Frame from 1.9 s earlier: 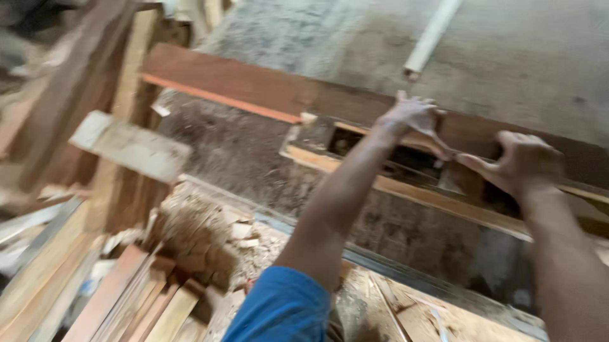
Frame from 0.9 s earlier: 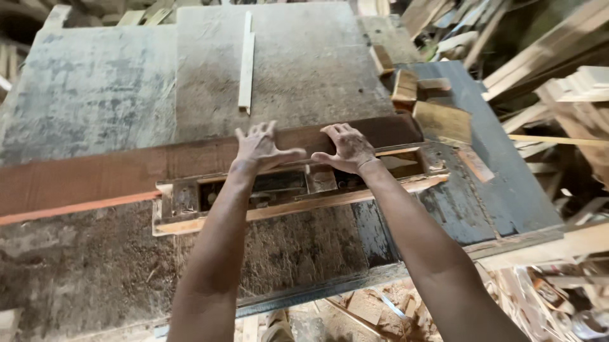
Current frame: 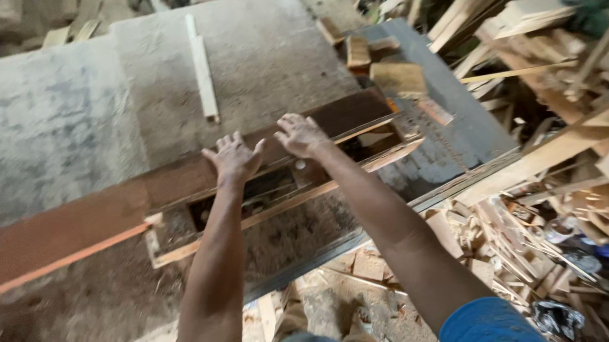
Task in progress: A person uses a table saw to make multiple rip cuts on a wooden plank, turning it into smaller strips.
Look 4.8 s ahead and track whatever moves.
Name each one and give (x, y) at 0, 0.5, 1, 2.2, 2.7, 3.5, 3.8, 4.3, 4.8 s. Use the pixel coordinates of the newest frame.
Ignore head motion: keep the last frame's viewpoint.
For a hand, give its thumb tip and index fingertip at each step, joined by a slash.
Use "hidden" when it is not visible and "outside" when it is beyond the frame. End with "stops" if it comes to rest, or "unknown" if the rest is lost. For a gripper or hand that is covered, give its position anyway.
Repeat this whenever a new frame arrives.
long reddish-brown plank: (176, 182) (171, 209) (167, 209) (190, 211) (144, 273) (139, 248) (173, 230) (292, 309) outside
small white round piece: (300, 164) (300, 164) (285, 209) (286, 304) stops
left hand: (265, 147)/(239, 141) (271, 166)/(248, 156) (272, 166)/(248, 157) (131, 200)/(124, 242) (34, 334)/(57, 341) (53, 281)/(43, 276) (150, 311)/(161, 301) outside/(190, 295) outside/(276, 332)
right hand: (274, 138)/(276, 127) (303, 167)/(307, 160) (295, 201)/(295, 197) (241, 187)/(253, 165) (175, 245)/(175, 210) (268, 174)/(291, 150) (257, 204)/(292, 170) (324, 325)/(370, 259) outside/(455, 333)

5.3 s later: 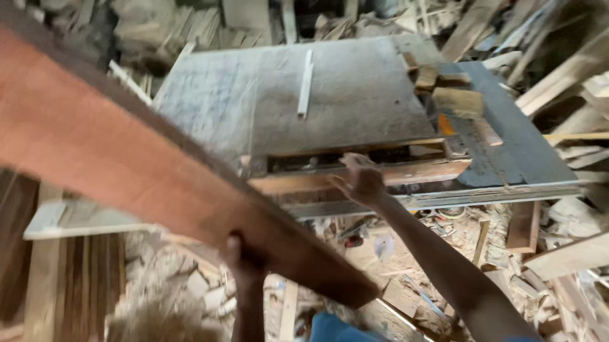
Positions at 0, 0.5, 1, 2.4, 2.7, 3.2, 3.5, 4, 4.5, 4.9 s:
long reddish-brown plank: (195, 195) (276, 178) (365, 159) (301, 177) (304, 170) (305, 184) (323, 175) (332, 165) (336, 170) (340, 171)
wooden saw sled with box fence: (352, 166) (347, 182) (350, 205) (350, 205) (350, 205) (350, 205) (350, 205) (345, 200) (350, 199) (362, 198)
pale notched push stick: (305, 84) (305, 84) (305, 84) (305, 84) (293, 95) (297, 101) (327, 82) (466, 125) (540, 153) (528, 158)
right hand: (328, 183)/(342, 169) (306, 172)/(324, 173) (353, 182)/(340, 183) (325, 161)/(333, 164) (281, 141)/(299, 132) (302, 127)/(309, 136) (363, 123)/(364, 136) (549, 170)/(542, 178) outside (598, 173)/(596, 173)

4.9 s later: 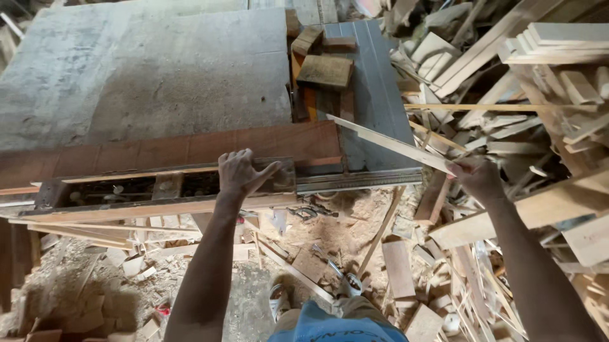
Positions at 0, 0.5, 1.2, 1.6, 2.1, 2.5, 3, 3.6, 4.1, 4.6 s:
long reddish-brown plank: (162, 154) (142, 156) (139, 158) (148, 156) (158, 159) stops
pale notched push stick: (392, 144) (365, 127) (354, 115) (354, 117) (367, 75) (369, 85) (358, 62) (346, 41) (328, 43) (390, 15)
large tan wood block: (325, 72) (325, 72) (325, 72) (325, 72) (361, 50) (353, 47) (400, 28) hidden hidden hidden
small thick wood block: (307, 40) (307, 40) (307, 40) (307, 40) (322, 26) (332, 18) (332, 18) (310, 3) outside outside
small brown wood block: (292, 23) (292, 23) (292, 23) (292, 23) (292, 23) (292, 23) (292, 23) (326, 7) outside hidden
short reddish wood offcut: (339, 44) (339, 44) (339, 44) (339, 44) (339, 44) (339, 44) (374, 20) (378, 19) (378, 19) hidden
flat reddish wood offcut: (347, 103) (347, 103) (347, 103) (347, 103) (358, 76) (368, 55) hidden hidden hidden hidden
left hand: (280, 169)/(252, 171) (281, 170)/(252, 169) (280, 170)/(251, 162) (279, 171)/(249, 159) (291, 180)/(272, 167) (317, 187)/(296, 173) (317, 188)/(297, 177) (317, 185)/(296, 177) (319, 183)/(297, 178) (323, 182)/(299, 178)
right hand: (448, 167)/(449, 166) (423, 145)/(424, 141) (402, 136)/(403, 139) (402, 135)/(401, 137) (407, 107)/(405, 112) (407, 104)/(410, 114) (398, 89)/(393, 93) (374, 62)/(372, 68) (355, 57)/(355, 63) (406, 47)/(402, 50)

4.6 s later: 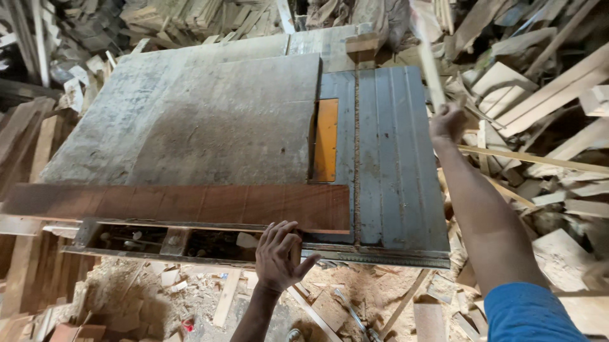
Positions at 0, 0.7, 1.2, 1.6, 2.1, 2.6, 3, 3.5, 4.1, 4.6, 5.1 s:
long reddish-brown plank: (179, 203) (179, 203) (179, 203) (179, 203) (179, 203) (179, 203) (179, 203) (160, 196) (158, 214) (134, 219) (154, 217)
wooden saw sled with box fence: (176, 242) (177, 240) (181, 239) (175, 242) (162, 249) stops
pale notched push stick: (430, 66) (372, 66) (441, 87) (464, 135) (223, 195) (162, 163) (190, 118) (189, 137) stops
small thick wood block: (363, 44) (373, 36) hidden hidden hidden hidden hidden hidden hidden hidden hidden
left hand: (322, 261)/(300, 250) (321, 258)/(300, 251) (324, 262)/(304, 249) (322, 264)/(302, 248) outside/(240, 341) outside (158, 334)/(160, 332) (77, 253)/(99, 249) (125, 197)/(126, 198) (109, 205)/(117, 205) (122, 199)/(132, 208)
right hand: (445, 104)/(440, 107) (395, 85)/(388, 94) (454, 106)/(446, 112) (472, 174)/(458, 177) (276, 301)/(277, 282) (189, 221)/(197, 210) (201, 154)/(210, 141) (166, 200)/(183, 192) (156, 217)/(180, 202) (151, 223)/(179, 208) (181, 220)/(203, 207)

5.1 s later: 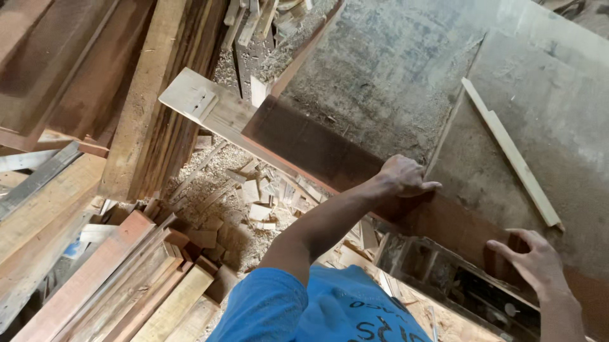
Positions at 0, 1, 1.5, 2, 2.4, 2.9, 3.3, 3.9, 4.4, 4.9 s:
long reddish-brown plank: (457, 226) (434, 214) (425, 207) (514, 253) (537, 270) (538, 239) (532, 217) (529, 198) (533, 197) (535, 192)
wooden saw sled with box fence: (523, 318) (523, 318) (523, 318) (530, 323) (528, 320) (526, 296) (524, 266) (529, 256) (535, 251) (540, 247)
left hand: (443, 190)/(410, 189) (402, 166)/(369, 171) (400, 165)/(371, 167) (546, 333)/(561, 269) outside/(566, 275) (552, 305)/(558, 249) (550, 277)/(560, 231) (568, 266)/(566, 219) (574, 264)/(565, 224) (579, 263)/(570, 219)
right hand: (488, 247)/(507, 239) (445, 223)/(467, 215) (454, 227)/(471, 209) (544, 339)/(583, 313) outside/(606, 340) (596, 328)/(607, 312) (582, 293)/(598, 284) (586, 281)/(601, 272) (585, 280)/(598, 267) outside

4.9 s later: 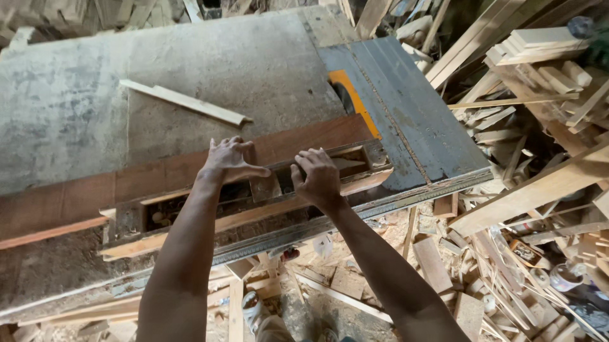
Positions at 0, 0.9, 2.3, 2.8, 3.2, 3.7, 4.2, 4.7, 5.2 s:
long reddish-brown plank: (176, 169) (172, 167) (175, 155) (174, 153) (175, 153) (173, 147) (173, 146) (173, 144) (173, 140)
wooden saw sled with box fence: (264, 187) (259, 182) (258, 171) (257, 169) (256, 168) (255, 165) (254, 162) (254, 160) (254, 156)
left hand: (269, 182)/(255, 155) (268, 175)/(253, 146) (265, 165)/(250, 136) (265, 164)/(251, 135) (265, 161)/(250, 132) (265, 159)/(249, 130) (265, 156)/(249, 128) (263, 154)/(248, 126) (262, 150)/(248, 124)
right hand: (292, 173)/(295, 162) (292, 165)/(293, 154) (287, 155)/(290, 145) (287, 154)/(290, 144) (287, 152)/(289, 142) (286, 149)/(288, 139) (286, 146)/(288, 137) (285, 144)/(287, 135) (284, 141)/(286, 132)

